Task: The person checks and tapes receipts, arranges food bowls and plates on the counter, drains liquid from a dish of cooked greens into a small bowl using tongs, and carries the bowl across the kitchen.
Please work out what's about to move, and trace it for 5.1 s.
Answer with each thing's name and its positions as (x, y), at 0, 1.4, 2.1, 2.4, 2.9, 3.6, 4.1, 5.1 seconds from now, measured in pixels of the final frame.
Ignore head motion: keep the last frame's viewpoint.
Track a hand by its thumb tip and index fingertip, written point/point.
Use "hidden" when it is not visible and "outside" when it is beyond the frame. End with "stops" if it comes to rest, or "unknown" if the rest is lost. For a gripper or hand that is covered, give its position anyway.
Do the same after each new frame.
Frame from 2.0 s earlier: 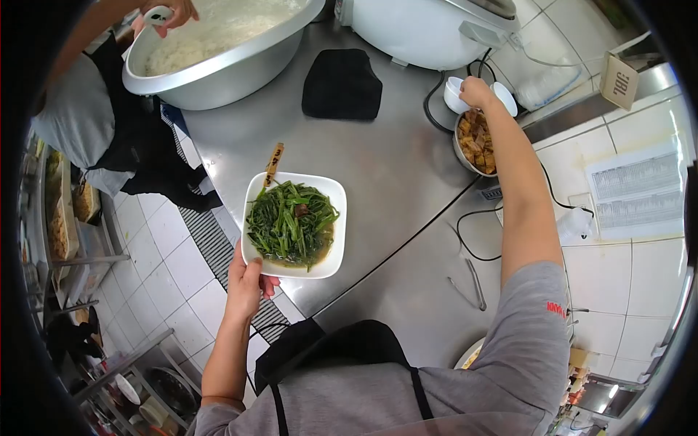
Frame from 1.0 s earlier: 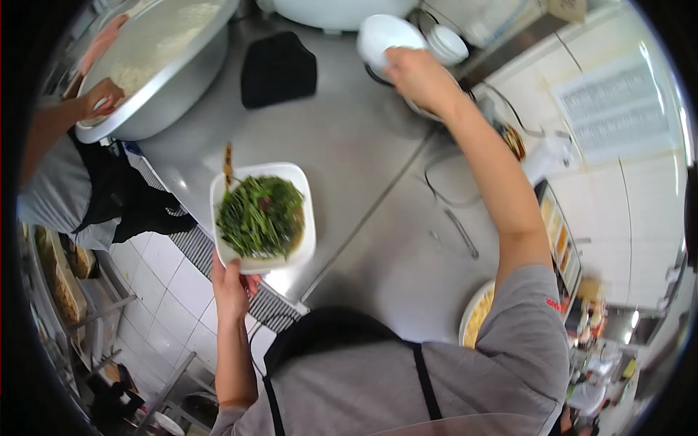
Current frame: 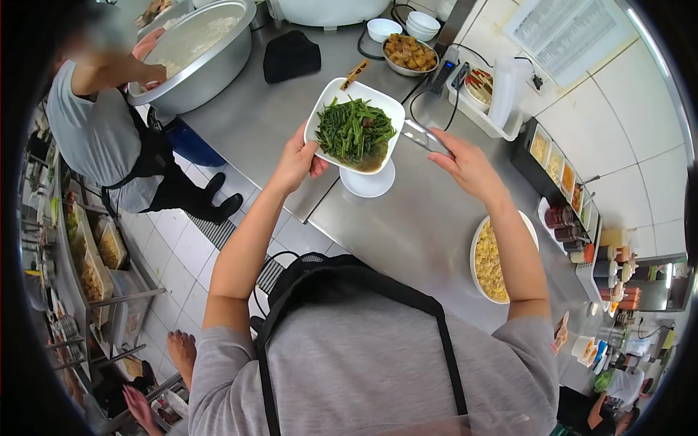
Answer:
square white dish of cooked greens: (354, 128) (357, 127) (357, 127) (358, 126) (357, 127) (363, 127) (363, 126) (368, 124)
small metal tongs: (428, 138) (379, 151) (379, 151) (383, 155) (389, 161) (391, 150) stops
left hand: (313, 139)/(317, 116) (314, 139)/(316, 107) (313, 138)/(318, 105) (313, 138)/(318, 105) (312, 136)/(318, 107) (317, 134)/(327, 100) (317, 132)/(329, 97) (319, 129)/(333, 93)
right hand: (435, 151)/(446, 132) (395, 154)/(397, 142) (394, 154)/(396, 142) unknown

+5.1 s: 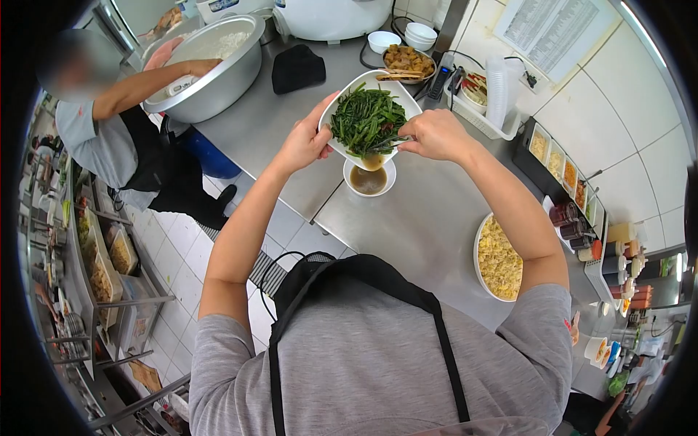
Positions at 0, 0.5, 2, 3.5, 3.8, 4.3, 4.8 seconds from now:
small metal tongs: (389, 142) (394, 139) (391, 150) (388, 125) (387, 146) (383, 136) (387, 133)
left hand: (326, 124)/(337, 92) (325, 124)/(338, 89) (329, 134)/(341, 109) (323, 135)/(333, 114) (325, 130)/(334, 99) (325, 124)/(337, 93) (326, 122)/(340, 91)
right hand: (404, 148)/(407, 135) (406, 146)/(408, 134) (405, 151)/(407, 140) (406, 136)/(407, 119) (403, 148)/(404, 136) (398, 139)/(399, 127) (397, 140)/(401, 129)

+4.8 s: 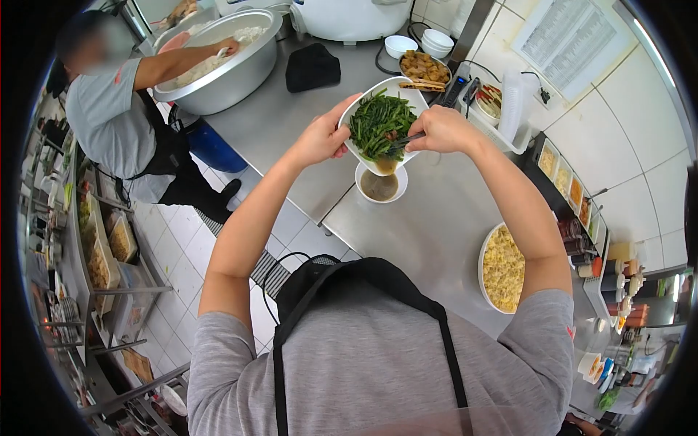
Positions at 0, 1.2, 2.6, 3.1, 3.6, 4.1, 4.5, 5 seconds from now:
square white dish of cooked greens: (383, 125) (371, 147) (376, 144) (379, 146) (372, 144) (366, 119) (370, 128) (380, 135)
small metal tongs: (404, 141) (394, 144) (414, 146) (408, 134) (390, 167) (399, 130) (400, 139) (396, 112)
left hand: (344, 125)/(360, 94) (336, 149)/(348, 140) (340, 148)/(350, 137) (340, 151)/(351, 141) (341, 150)/(350, 140) (328, 123)/(338, 106) (335, 131)/(347, 120) (338, 141)/(350, 130)
right hand: (413, 148)/(417, 138) (405, 147)/(410, 133) (429, 153)/(435, 128) (427, 138)/(423, 120) (407, 163)/(415, 148) (416, 136)/(417, 119) (419, 138)/(418, 124) (417, 120)/(419, 105)

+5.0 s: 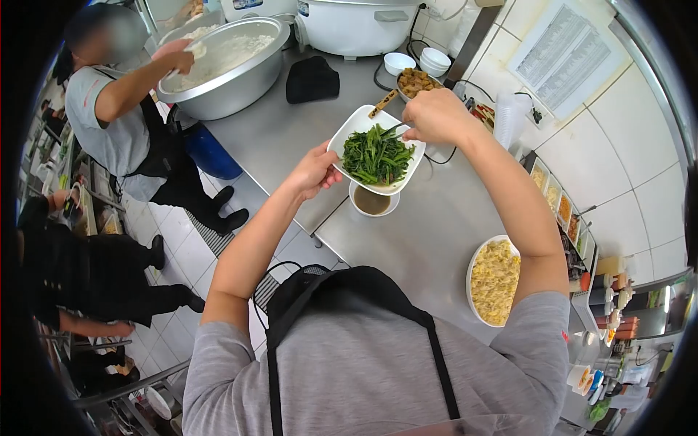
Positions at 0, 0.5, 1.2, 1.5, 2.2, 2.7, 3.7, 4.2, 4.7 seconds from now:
square white dish of cooked greens: (376, 150) (372, 153) (293, 153) (292, 161) (290, 171) (298, 166) (304, 191) (328, 198) (514, 374)
small round white bowl: (374, 198) (374, 198) (374, 198) (374, 198) (374, 198) (374, 198) (372, 175) (418, 243) (475, 431)
small metal tongs: (394, 130) (404, 125) (444, 57) (429, 57) (434, 60) (538, 113) (543, 181) (543, 181) hidden
left hand: (336, 154)/(347, 144) (335, 157)/(344, 150) (260, 176)/(266, 165) (262, 184)/(267, 178) (264, 197)/(267, 189) (265, 184)/(269, 178) (269, 211)/(276, 199) (284, 212)/(289, 207) (485, 372)/(484, 370)
right hand: (413, 137)/(415, 123) (422, 137)/(425, 111) (446, 63)/(459, 57) (426, 62)/(438, 57) (442, 72)/(438, 63) (550, 123)/(540, 99) (390, 168)/(389, 175) (456, 252)/(451, 257) outside

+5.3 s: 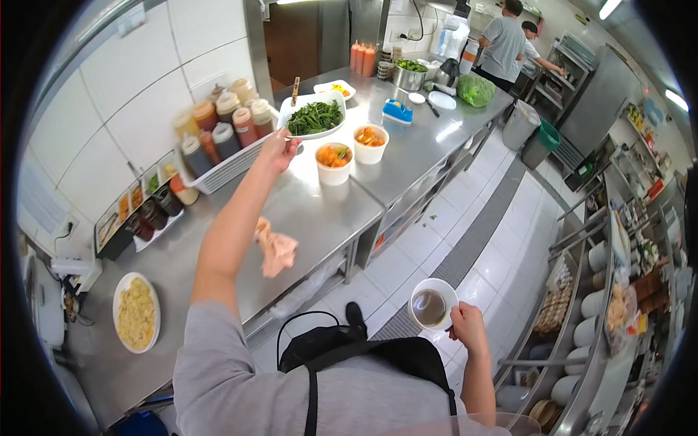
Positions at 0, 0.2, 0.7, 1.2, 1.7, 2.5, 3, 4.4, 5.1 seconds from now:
square white dish of cooked greens: (313, 116) (321, 99) (305, 107) stops
small round white bowl: (433, 304) (456, 251) (445, 161) (416, 136) (366, 187) (200, 253) stops
white oval plate of yellow food: (136, 312) (136, 312) (136, 312) (136, 312) (136, 312) (140, 309) (150, 304) (380, 107) (380, 107)
left hand: (290, 132)/(293, 133) (308, 110)/(312, 109) (299, 117)/(300, 117) (308, 96)/(303, 103) (176, 313)/(182, 318) (151, 319)/(151, 314) (169, 344)/(168, 338) (412, 132)/(405, 133) (204, 251)/(166, 269)
right hand: (454, 304)/(450, 316) (474, 252)/(470, 263) (458, 160)/(458, 168) (423, 132)/(427, 138) (373, 173)/(382, 179) (205, 240)/(218, 253) (370, 104)/(371, 97) (425, 119)/(421, 109) (388, 176)/(385, 172)

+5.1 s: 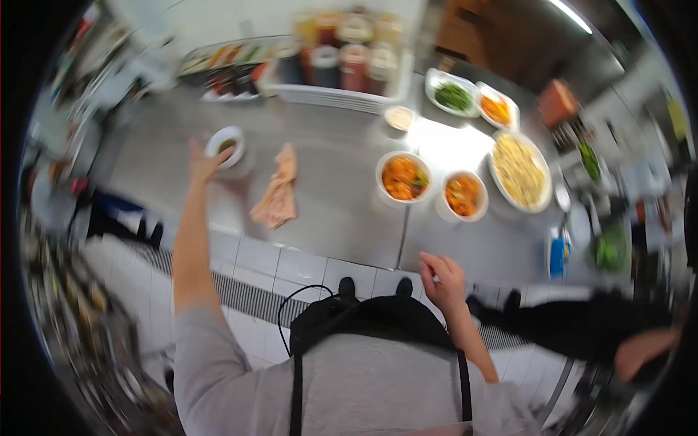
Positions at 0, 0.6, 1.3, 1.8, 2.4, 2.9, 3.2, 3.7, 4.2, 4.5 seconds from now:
small round white bowl: (226, 147) (234, 152) (497, 427) outside outside (584, 422) (599, 407) (624, 372) (642, 327) (648, 302)
left hand: (229, 148)/(191, 136) (239, 161)/(228, 125) outside/(523, 419) outside outside (595, 414)/(590, 417) (609, 401)/(605, 403) (632, 367)/(629, 368) (648, 320)/(644, 321) (652, 294)/(649, 296)
right hand: (422, 262)/(424, 256) (445, 306)/(448, 304) (495, 432)/(501, 420) outside outside (588, 430)/(589, 425) (604, 414)/(603, 410) (630, 375)/(630, 370) (648, 332)/(646, 328) (653, 307)/(650, 305)

